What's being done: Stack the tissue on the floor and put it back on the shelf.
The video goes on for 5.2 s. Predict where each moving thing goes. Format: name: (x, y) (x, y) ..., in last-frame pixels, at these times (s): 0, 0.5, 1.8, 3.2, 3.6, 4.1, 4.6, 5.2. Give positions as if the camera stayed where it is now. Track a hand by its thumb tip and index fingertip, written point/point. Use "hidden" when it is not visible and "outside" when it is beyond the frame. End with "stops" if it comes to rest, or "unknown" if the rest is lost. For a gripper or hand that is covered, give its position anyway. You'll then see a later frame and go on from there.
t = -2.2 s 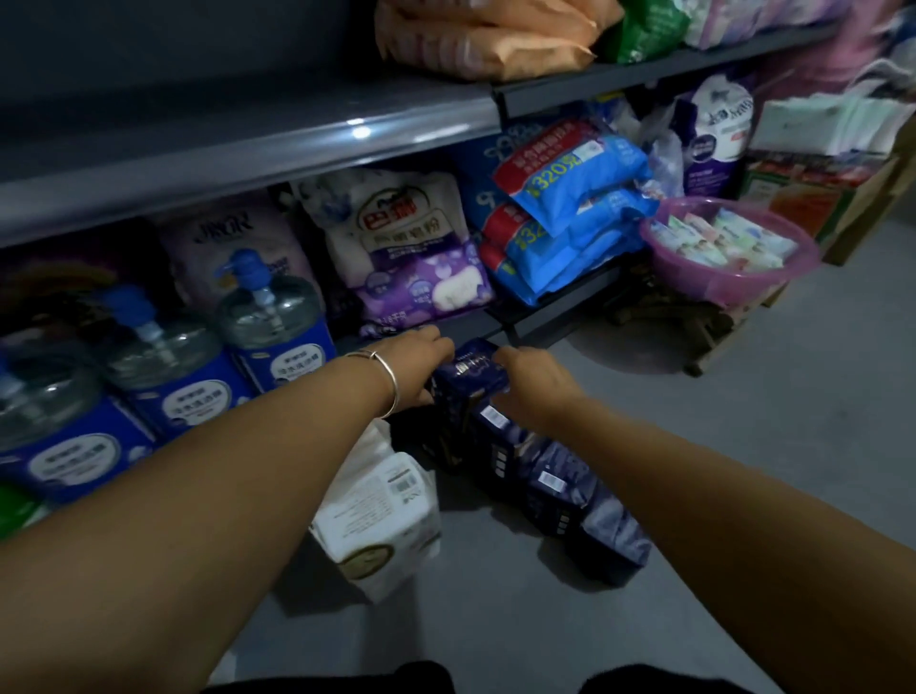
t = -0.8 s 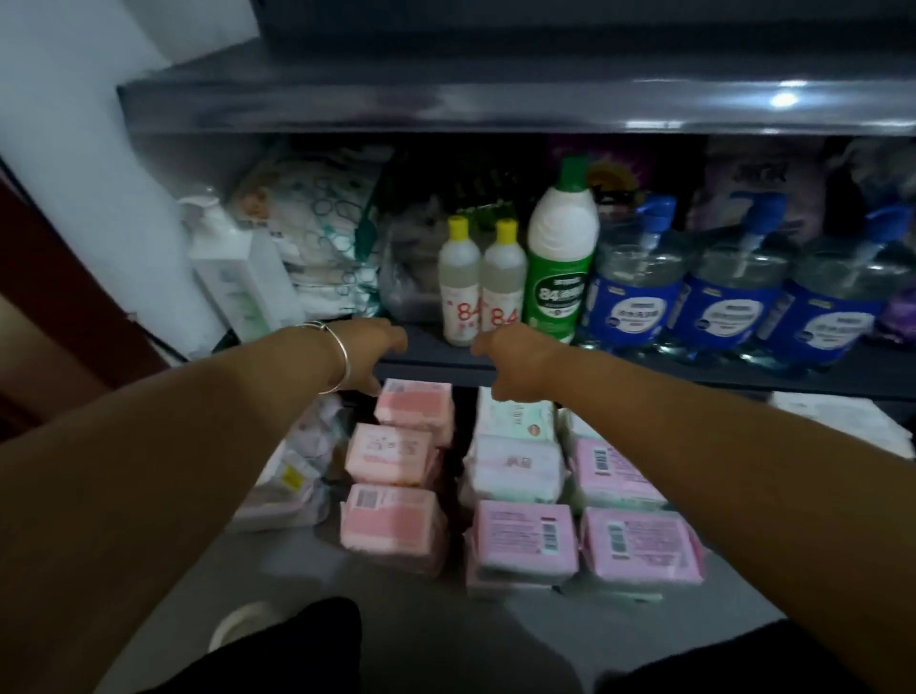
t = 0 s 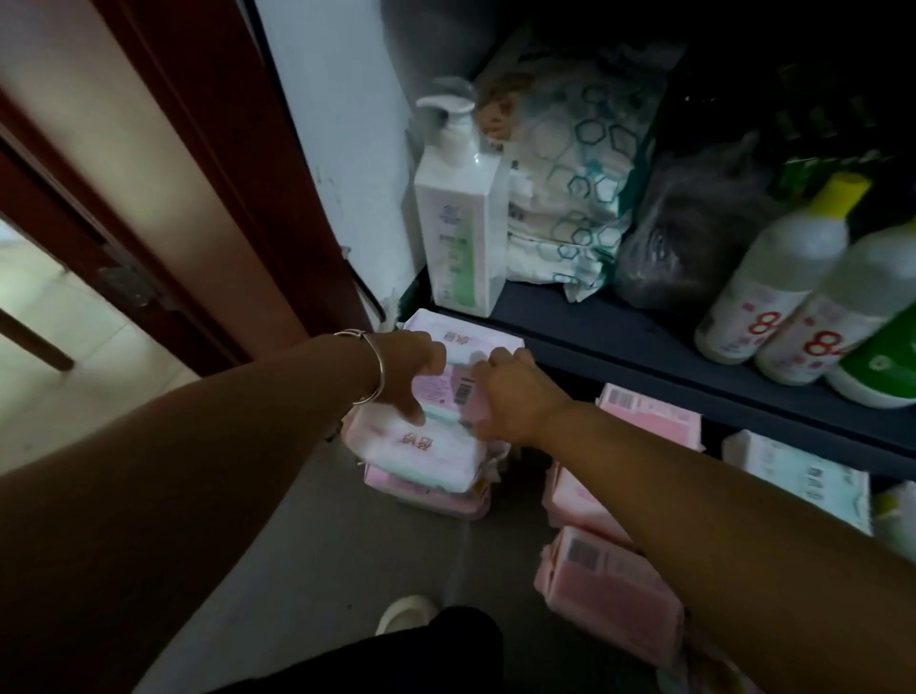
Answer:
mint and pink tissue pack: (418, 446) (443, 456) (484, 317) outside outside outside outside outside
mint and pink tissue pack: (449, 391) (448, 385) (560, 231) outside outside outside outside outside
left hand: (419, 425)/(437, 372) (403, 482)/(436, 409) (444, 326)/(510, 224) outside outside outside outside outside
right hand: (463, 425)/(471, 370) (473, 417)/(476, 361) (614, 203)/(649, 183) outside outside outside outside outside

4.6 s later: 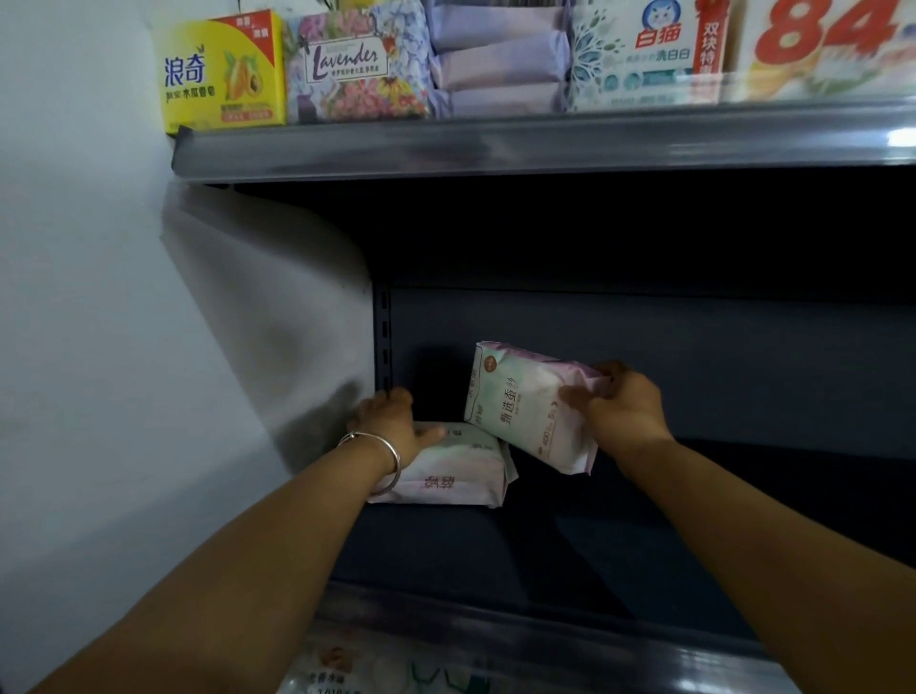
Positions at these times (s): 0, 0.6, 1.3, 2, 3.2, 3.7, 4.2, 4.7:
mint and pink tissue pack: (447, 467) (442, 460) (448, 473) (444, 424) (425, 429) (431, 410) (434, 397) (428, 392)
mint and pink tissue pack: (534, 406) (547, 393) (548, 401) (543, 411) (542, 393) (546, 419) (543, 417) (530, 422)
left hand: (448, 433)/(406, 410) (445, 473)/(409, 416) (458, 479)/(446, 439) (438, 398)/(405, 360) (409, 463)/(419, 392) (446, 434)/(428, 372) (457, 411)/(430, 368) (439, 408)/(418, 363)
right hand: (566, 386)/(581, 367) (576, 372)/(596, 357) (580, 382)/(599, 366) (569, 389)/(587, 375) (568, 380)/(587, 366) (571, 399)/(588, 387) (570, 399)/(584, 386) (556, 403)/(569, 389)

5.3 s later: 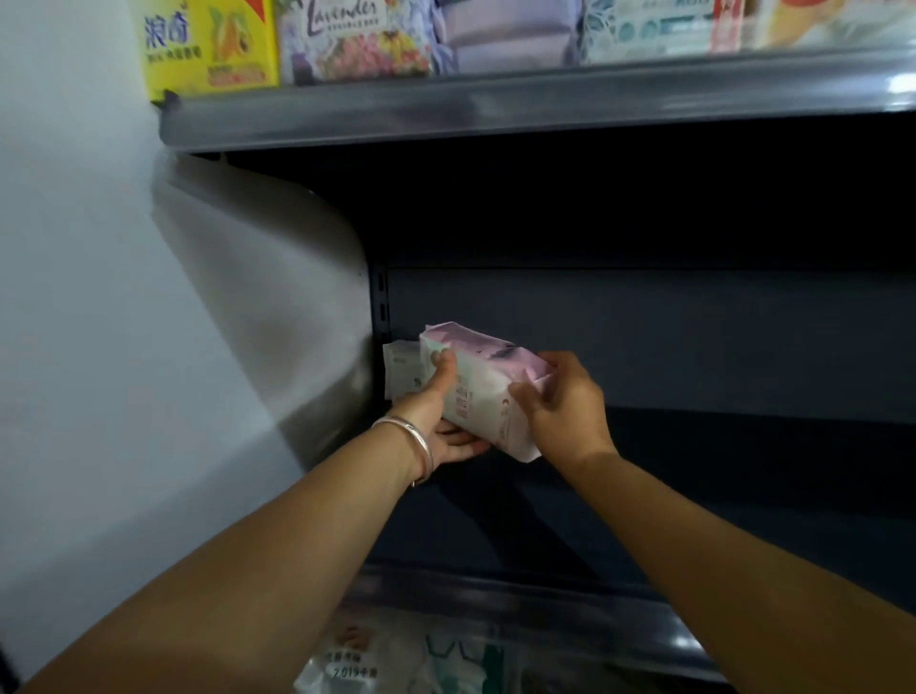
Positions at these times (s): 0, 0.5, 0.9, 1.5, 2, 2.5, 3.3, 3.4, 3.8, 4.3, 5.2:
mint and pink tissue pack: (484, 389) (438, 399) (461, 388) (431, 407) (433, 393) (430, 385) stops
left hand: (462, 350)/(470, 390) (447, 353)/(437, 378) (418, 395)/(421, 384) (383, 419)/(386, 408) (384, 409)/(388, 390) (354, 465)/(374, 436) outside outside outside outside outside
right hand: (518, 378)/(532, 356) (479, 419)/(485, 375) (479, 388)/(499, 378) (446, 393)/(471, 371) (453, 390)/(480, 362) (464, 448)/(452, 415) outside outside outside outside outside

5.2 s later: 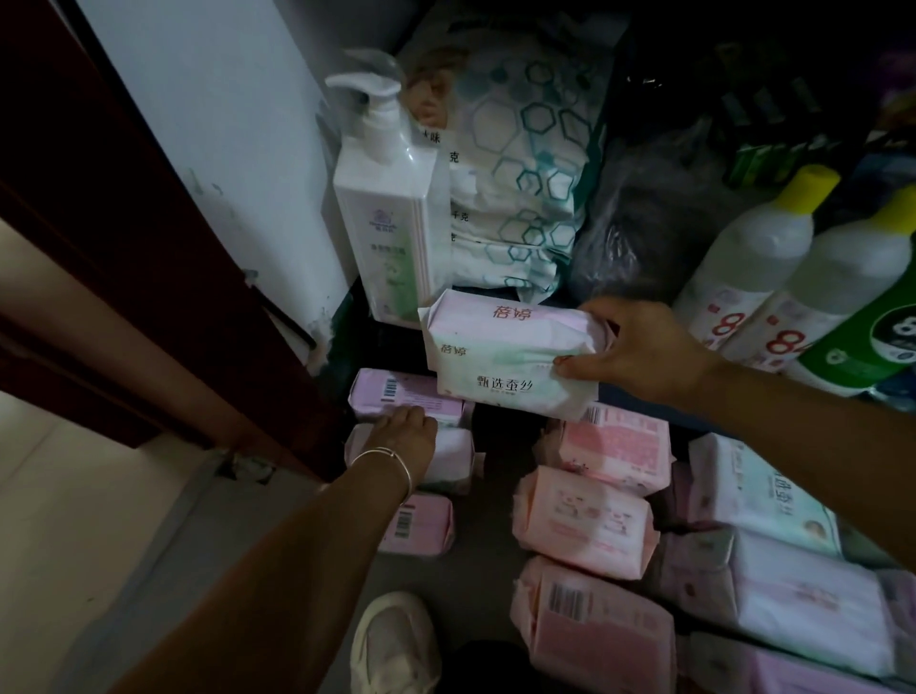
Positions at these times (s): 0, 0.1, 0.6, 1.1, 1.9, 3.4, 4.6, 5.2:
mint and pink tissue pack: (512, 355) (512, 358) (536, 306) hidden outside hidden hidden outside
mint and pink tissue pack: (429, 455) (431, 456) (424, 436) (538, 95) outside hidden outside outside
left hand: (409, 450)/(424, 411) (416, 448)/(425, 412) (403, 444)/(431, 380) (449, 73)/outside outside outside outside outside
right hand: (553, 369)/(568, 328) (553, 370)/(566, 329) (588, 326)/(611, 288) unknown

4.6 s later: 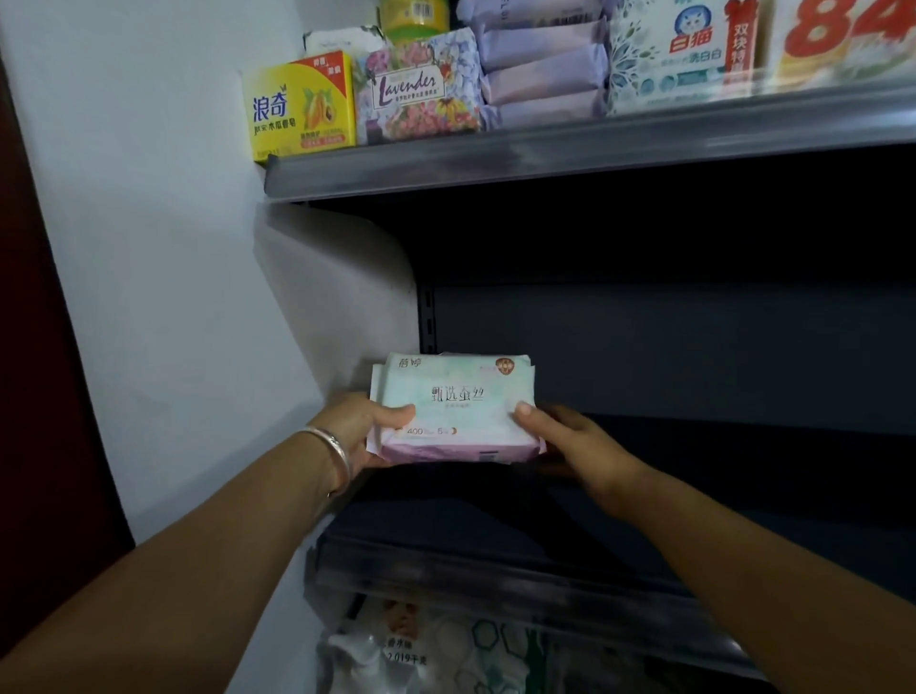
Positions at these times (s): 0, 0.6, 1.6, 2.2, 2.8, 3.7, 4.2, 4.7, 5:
mint and pink tissue pack: (458, 408) (445, 444) (443, 417) stops
mint and pink tissue pack: outside outside outside outside outside outside outside (536, 593) (554, 475)
mint and pink tissue pack: outside outside outside outside outside outside outside outside (626, 626)
left hand: (418, 422)/(421, 409) (391, 480)/(360, 447) outside outside outside outside outside (477, 576)/(462, 538) (503, 463)/(475, 467)
right hand: (507, 414)/(517, 409) (461, 463)/(486, 431) outside outside outside outside outside (722, 684)/(673, 653) (728, 586)/(682, 565)

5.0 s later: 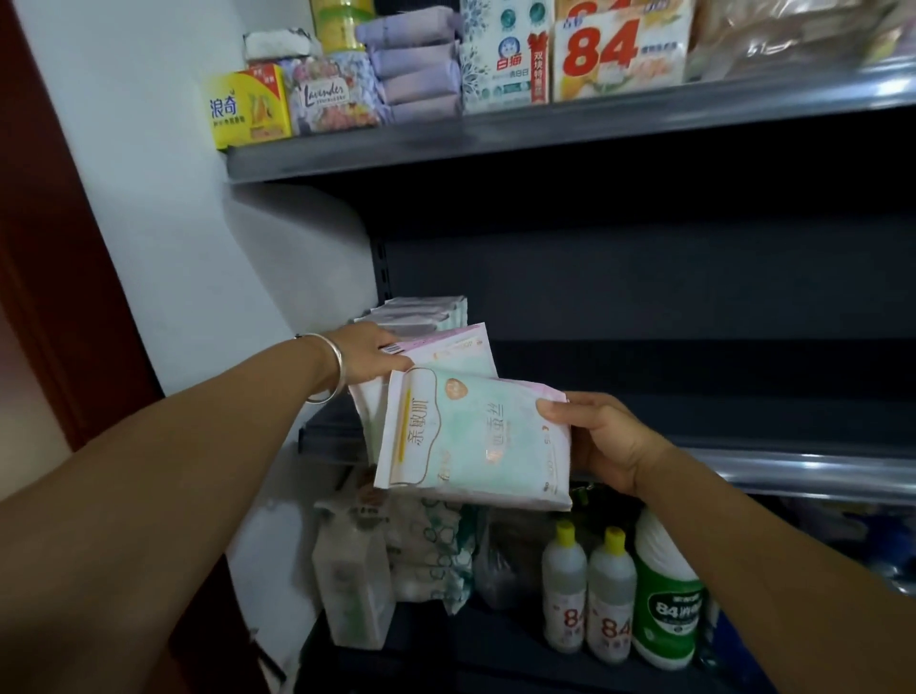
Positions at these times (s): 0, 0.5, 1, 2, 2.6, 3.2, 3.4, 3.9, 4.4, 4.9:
mint and pink tissue pack: (437, 358) (422, 359) (400, 338) (389, 288) (369, 283) (372, 328) (387, 347) (400, 378) (402, 387) (402, 387)
mint and pink tissue pack: (477, 438) (534, 339) (506, 319) (498, 303) (498, 297) (513, 305) (513, 307) (501, 315) (475, 293) (450, 275)
left hand: (413, 359)/(399, 366) (419, 330)/(404, 338) (388, 315)/(384, 328) (381, 280)/(379, 302) (381, 289)/(376, 295) (390, 336)/(378, 328) (399, 361)/(387, 352) (406, 383)/(404, 389) (458, 309)/(454, 320) (423, 307)/(417, 271)
right hand: (535, 412)/(519, 408) (587, 344)/(574, 347) (553, 333)/(541, 339) (493, 329)/(500, 322) (488, 313)/(515, 305) (506, 315)/(536, 316) (509, 318)/(535, 316) (499, 326)/(515, 321) (476, 311)/(498, 299) (476, 302)/(493, 273)

